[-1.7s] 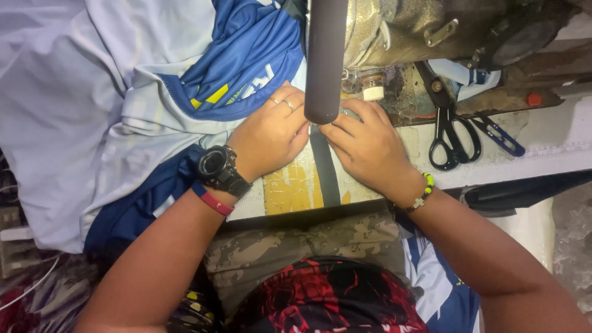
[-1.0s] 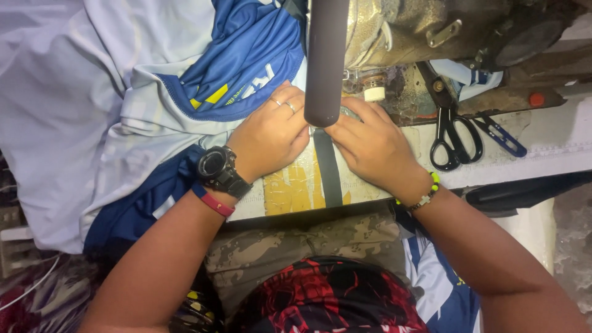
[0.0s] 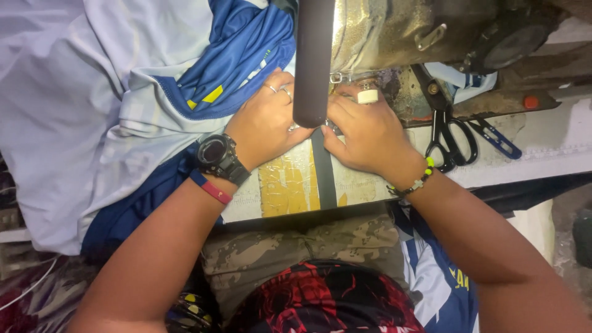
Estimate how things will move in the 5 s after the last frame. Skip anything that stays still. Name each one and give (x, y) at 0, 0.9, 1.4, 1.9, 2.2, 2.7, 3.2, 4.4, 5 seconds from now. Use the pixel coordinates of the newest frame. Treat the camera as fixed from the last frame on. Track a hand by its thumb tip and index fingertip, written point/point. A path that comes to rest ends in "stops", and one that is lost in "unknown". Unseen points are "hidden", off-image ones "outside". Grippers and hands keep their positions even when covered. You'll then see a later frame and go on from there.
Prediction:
blue and white jersey: (148, 97) (130, 104) (115, 109) (94, 151) (30, 178) (119, 94) (137, 127) (147, 122) (144, 115)
left hand: (318, 120)/(310, 108) (315, 96)/(299, 78) (314, 95)/(297, 74) (174, 123)/(150, 89) outside (234, 150)/(208, 136) (218, 95)/(187, 75) (312, 115)/(309, 115) (299, 109)/(304, 106)

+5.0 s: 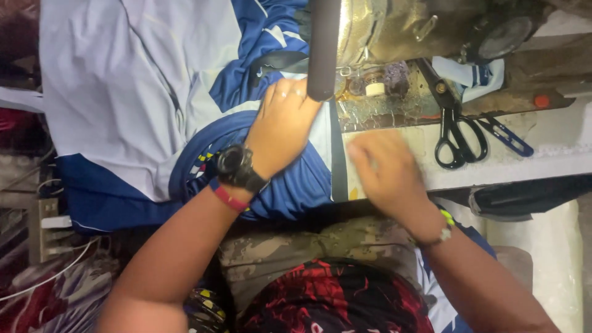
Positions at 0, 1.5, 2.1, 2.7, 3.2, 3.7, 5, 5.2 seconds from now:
blue and white jersey: (180, 111) (200, 94) (193, 102) (194, 102) (191, 103) (176, 114) (183, 134) (191, 137)
dark grey fabric strip: (338, 157) (345, 150) (341, 157) (341, 160) (346, 158) (335, 146) (346, 172) (329, 172)
left hand: (314, 108)/(320, 107) (309, 118)/(316, 102) (317, 126)/(307, 96) (326, 121)/(322, 107) (327, 116)/(324, 103) (323, 118)/(321, 108) (341, 205)/(342, 191) (340, 213)/(327, 229)
right hand: (344, 155)/(345, 152) (346, 109)/(327, 106) (342, 113)/(325, 110) (344, 118)/(332, 114) (542, 130)/(548, 96) (337, 180)/(350, 172) (350, 246)/(340, 246) (350, 221)/(359, 194)

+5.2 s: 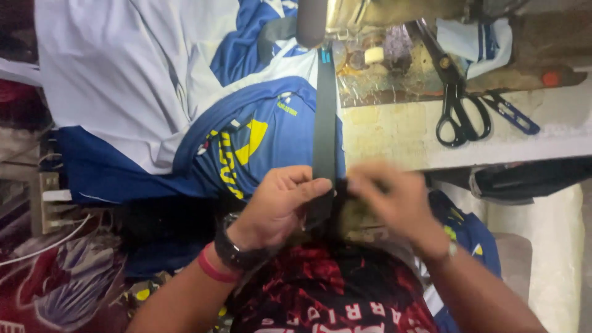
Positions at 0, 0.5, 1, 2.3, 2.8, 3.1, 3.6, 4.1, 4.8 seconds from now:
blue and white jersey: (185, 102) (180, 101) (179, 101) (184, 95) (189, 90) (180, 80) (177, 88) (174, 89) (186, 87)
dark grey fabric strip: (325, 139) (377, 134) (331, 131) (327, 119) (331, 136) (346, 128) (330, 114) (332, 124) (330, 135)
left hand: (335, 183)/(322, 199) (323, 158)/(336, 128) (322, 166)/(330, 147) (320, 105)/(322, 90) (306, 73)/(321, 53) (316, 92)/(325, 79) (334, 166)/(332, 145) (324, 104)/(327, 89) (314, 80)/(318, 64)
right hand: (346, 193)/(356, 166) (370, 118)/(368, 113) (346, 148)/(325, 138) (333, 142)/(326, 130) (335, 111)/(325, 98) (356, 97)/(333, 80) (346, 135)/(323, 120) (336, 140)/(327, 128) (340, 121)/(324, 106)

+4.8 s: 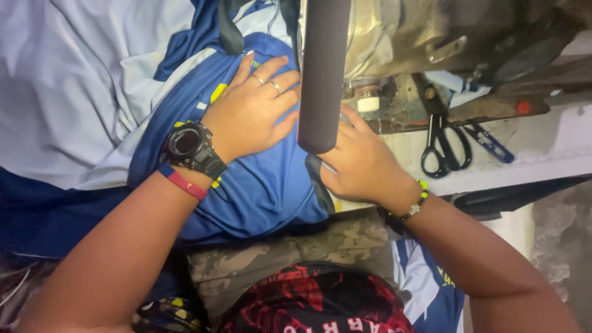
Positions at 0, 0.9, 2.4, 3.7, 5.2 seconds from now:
blue and white jersey: (143, 120) (131, 139) (139, 139) (137, 126) (136, 126)
dark grey fabric strip: (316, 176) (317, 148) (317, 149) (318, 174) (322, 177)
left hand: (296, 112)/(300, 94) (321, 221)/(332, 201) (316, 169)/(308, 140) (306, 148)/(308, 133) (287, 124)/(307, 113)
right hand: (326, 158)/(308, 142) (344, 193)/(321, 180) (326, 209)/(321, 192) (328, 174)/(311, 159) (337, 154)/(313, 146)

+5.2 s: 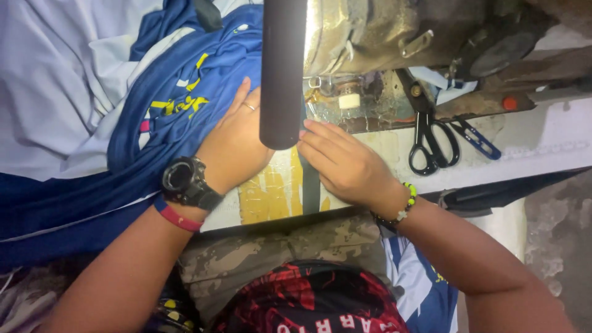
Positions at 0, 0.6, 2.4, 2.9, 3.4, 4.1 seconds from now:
blue and white jersey: (116, 125) (114, 119) (97, 124) (233, 47) (131, 58) (131, 58)
blue and white jersey: (421, 287) (421, 287) (421, 287) (421, 287) (460, 314) hidden
dark grey fabric strip: (310, 176) (305, 176) (311, 155) stops
left hand: (272, 122)/(293, 111) (273, 120)/(295, 106) (293, 99)/(272, 75) (289, 106)/(280, 86) (232, 194)/(203, 213) outside
right hand: (323, 152)/(298, 144) (308, 142)/(290, 131) unknown

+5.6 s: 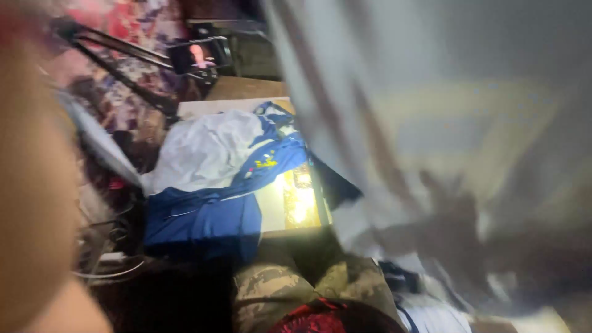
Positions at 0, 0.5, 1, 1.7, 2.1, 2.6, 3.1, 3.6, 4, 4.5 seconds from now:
blue and white jersey: (435, 148) (213, 152) (174, 152) (235, 178) (243, 173) (239, 171) (242, 167) stops

